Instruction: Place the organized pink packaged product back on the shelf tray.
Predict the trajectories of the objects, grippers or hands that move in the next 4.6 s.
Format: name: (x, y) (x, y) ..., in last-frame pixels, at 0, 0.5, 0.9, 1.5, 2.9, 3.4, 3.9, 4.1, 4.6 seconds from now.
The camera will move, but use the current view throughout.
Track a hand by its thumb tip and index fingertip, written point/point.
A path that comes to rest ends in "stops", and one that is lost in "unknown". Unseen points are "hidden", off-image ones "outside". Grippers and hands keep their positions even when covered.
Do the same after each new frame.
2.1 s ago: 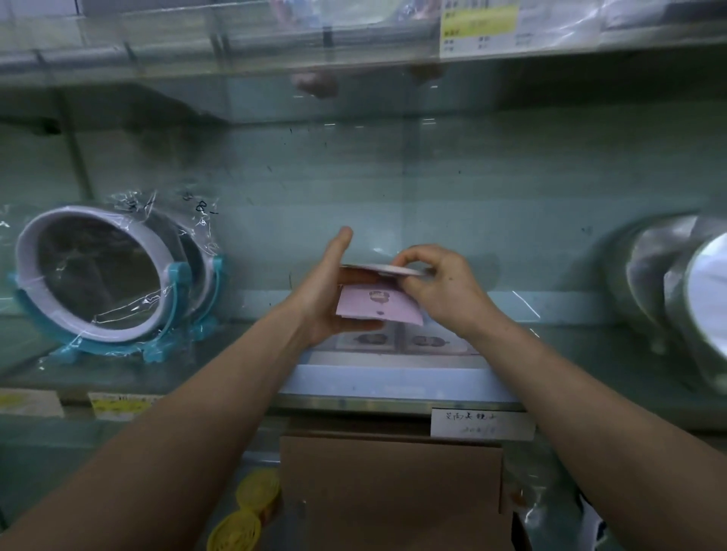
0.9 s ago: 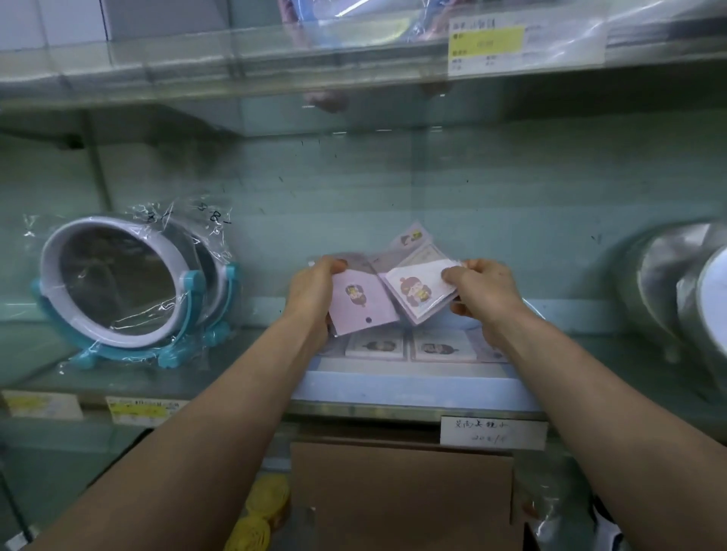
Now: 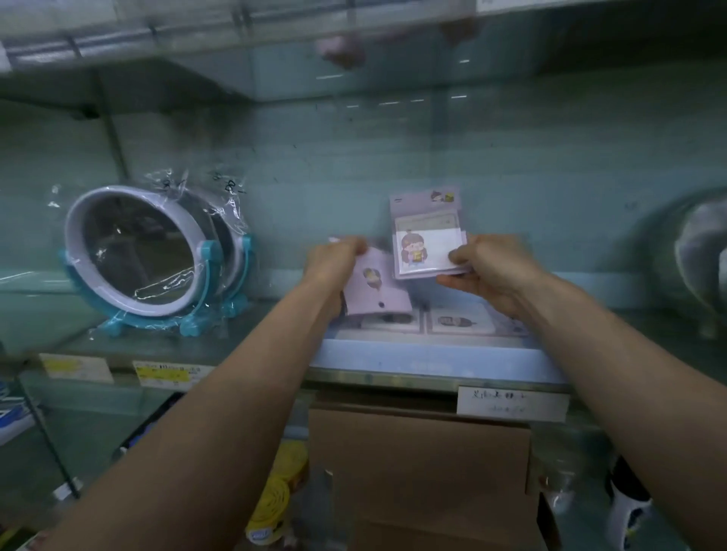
pink cartoon packet: (427, 236) (418, 266) (428, 285) (419, 247) (469, 319) stops
pink cartoon packet: (373, 282) (381, 304) (333, 234) (332, 246) (354, 253) (395, 264) (383, 238) (378, 257) (405, 275)
left hand: (366, 249)/(368, 252) (395, 275)/(401, 277) (313, 228)/(318, 206) (328, 218)/(339, 230) (335, 248)/(293, 198) (371, 265)/(385, 250) (367, 221)/(384, 243) (367, 260)/(373, 249) (381, 255)/(383, 257)
right hand: (448, 260)/(443, 249) (444, 250)/(451, 250) (456, 267)/(455, 242) (433, 213)/(421, 211) (432, 273)/(410, 276) (424, 275)/(423, 271) (417, 261)/(411, 259) (438, 246)/(418, 240) (441, 259)/(426, 256)

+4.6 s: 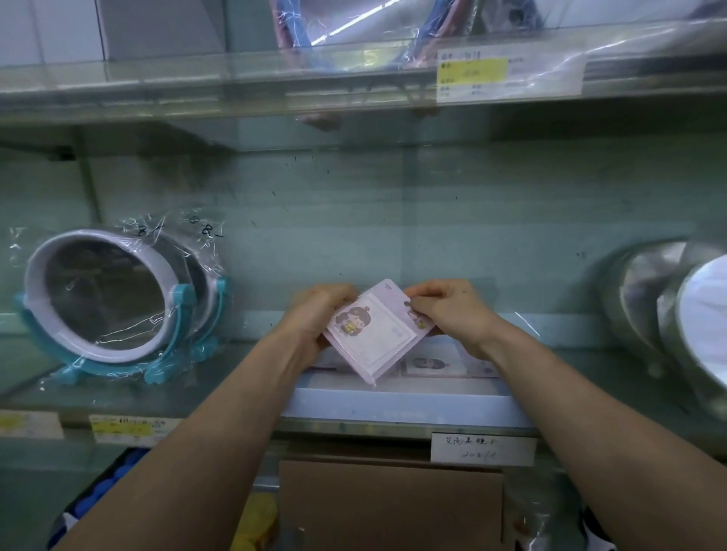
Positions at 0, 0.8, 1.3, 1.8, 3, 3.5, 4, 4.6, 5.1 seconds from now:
pink cartoon packet: (378, 329) (364, 330) (363, 366) (370, 362) (366, 365) (380, 369) stops
left hand: (356, 300)/(358, 302) (329, 307)/(328, 297) (373, 332)/(372, 322) (354, 357)/(362, 336) (336, 352)/(346, 343) (346, 345)/(341, 333) (330, 343)/(324, 323) (288, 342)/(282, 319) (179, 377)/(187, 330)
right hand: (413, 304)/(400, 302) (400, 333)/(395, 311) (384, 353)/(379, 336) (403, 351)/(387, 352) (389, 365)/(373, 355) (405, 347)/(376, 343) (389, 345)/(397, 368) (330, 346)/(327, 355) (211, 376)/(222, 351)

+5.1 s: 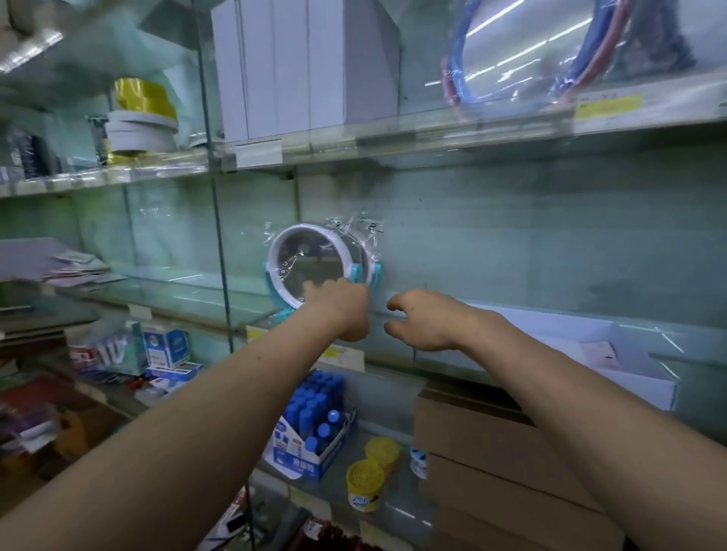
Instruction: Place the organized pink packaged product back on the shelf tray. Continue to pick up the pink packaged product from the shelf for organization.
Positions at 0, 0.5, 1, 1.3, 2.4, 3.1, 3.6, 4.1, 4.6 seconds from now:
left hand: (360, 320)/(362, 293) (242, 325)/(255, 295) (137, 334)/(152, 304) (116, 322)/(127, 297) (162, 281)/(170, 265) (152, 265)/(164, 252) (141, 263)/(155, 250) (102, 272)/(120, 254) (79, 265)/(97, 248)
right hand: (385, 319)/(386, 307) (260, 338)/(273, 327) (147, 344)/(175, 329) (129, 329)/(153, 311) (182, 276)/(189, 274) (159, 262)/(173, 253) (144, 261)/(160, 249) (97, 270)/(117, 256) (70, 266)/(90, 251)

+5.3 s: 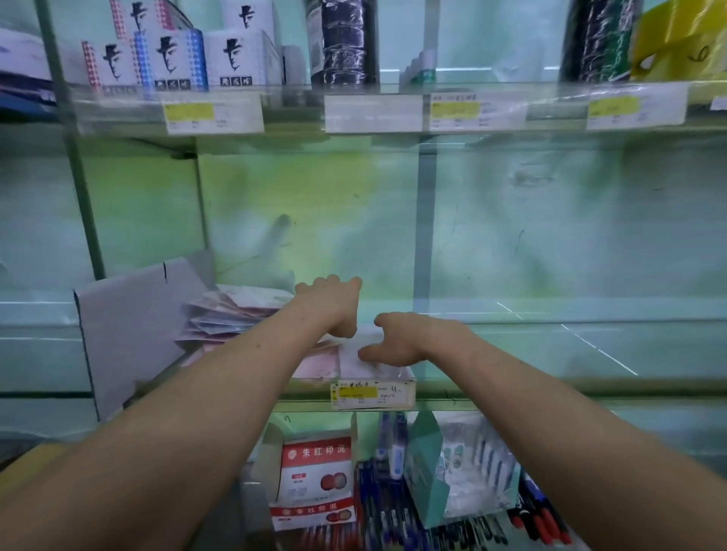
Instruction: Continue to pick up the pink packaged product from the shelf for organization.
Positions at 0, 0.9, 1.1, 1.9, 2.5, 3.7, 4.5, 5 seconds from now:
pink cartoon packet: (363, 357) (407, 331) (404, 309) (440, 310) (448, 309) outside outside outside
pink cartoon packet: (372, 335) (372, 335) (378, 335) (399, 337) (409, 314) hidden hidden hidden
left hand: (345, 323)/(354, 284) (335, 319)/(352, 293) (382, 320)/(381, 293) (395, 350)/(381, 326) (397, 307)/(383, 320) outside outside outside
right hand: (360, 351)/(378, 329) (418, 321)/(418, 328) (439, 301)/(418, 311) (461, 306)/(454, 299) (462, 297)/(464, 310) outside unknown

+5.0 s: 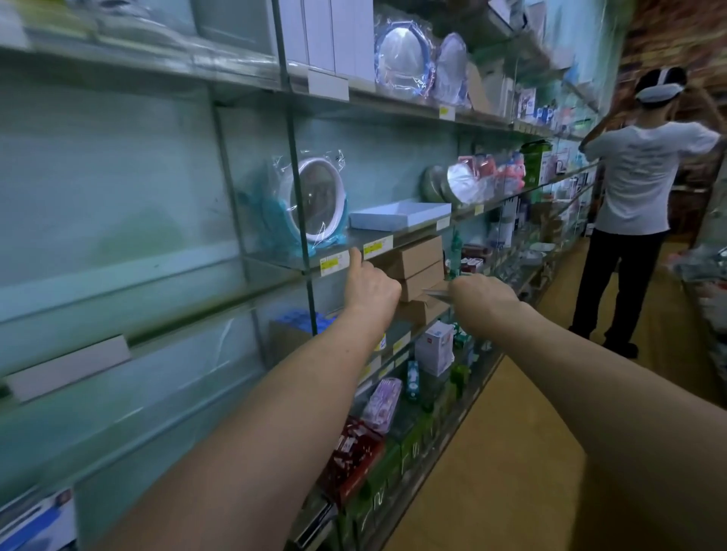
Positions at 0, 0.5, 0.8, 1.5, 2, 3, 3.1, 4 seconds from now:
pink cartoon packet: (440, 295) (434, 263) (432, 251) (465, 216) (443, 191) (406, 189) stops
pink cartoon packet: hidden hidden hidden hidden hidden (391, 181) (391, 181) (398, 201)
left hand: (377, 297)/(378, 297) (386, 261)/(388, 262) (394, 247)/(393, 247) (432, 213)/(430, 213) (416, 184)/(423, 187) (386, 182)/(382, 183) (384, 183)/(384, 185) (395, 186)/(396, 188)
right hand: (467, 304)/(457, 302) (460, 264)/(451, 262) (458, 250)/(450, 249) (496, 216)/(483, 216) (469, 191)/(457, 189) (421, 187)/(411, 186) (418, 188)/(410, 189) (412, 184)/(411, 181)

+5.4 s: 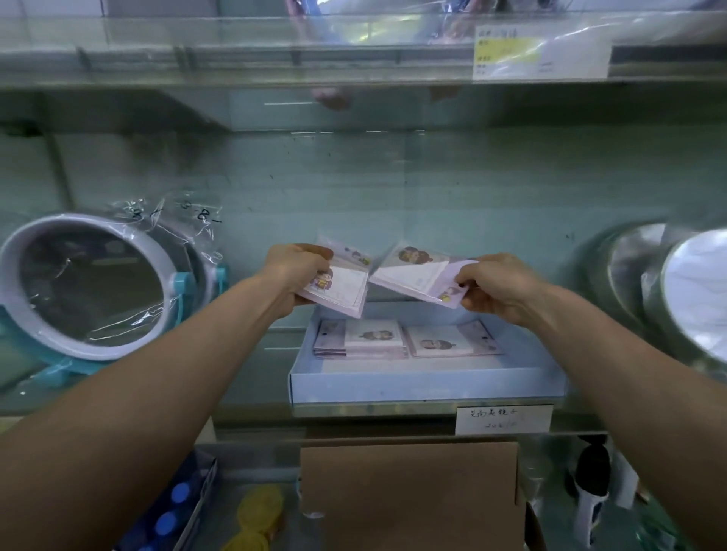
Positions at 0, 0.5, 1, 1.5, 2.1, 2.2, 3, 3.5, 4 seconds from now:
pink cartoon packet: (423, 275) (364, 287) (393, 309) (431, 355) (454, 349) (454, 349) (454, 349) (454, 349) hidden
pink cartoon packet: (338, 278) (358, 325) (320, 267) (354, 277) (379, 293) (379, 296) (368, 330) (379, 332) (378, 337)
left hand: (329, 269)/(335, 257) (351, 274)/(359, 277) (303, 256)/(312, 247) (333, 279)/(332, 258) (356, 280)/(356, 275) (356, 279)/(354, 272) (363, 321)/(357, 293) (359, 338)/(366, 318) (356, 332)/(364, 319)
right hand: (461, 281)/(456, 279) (400, 252)/(404, 261) (431, 287)/(431, 289) (382, 341)/(379, 332) (400, 307)/(388, 307) (405, 299)/(402, 306) (395, 337)/(376, 315) (407, 341)/(402, 323) (391, 336)/(383, 321)

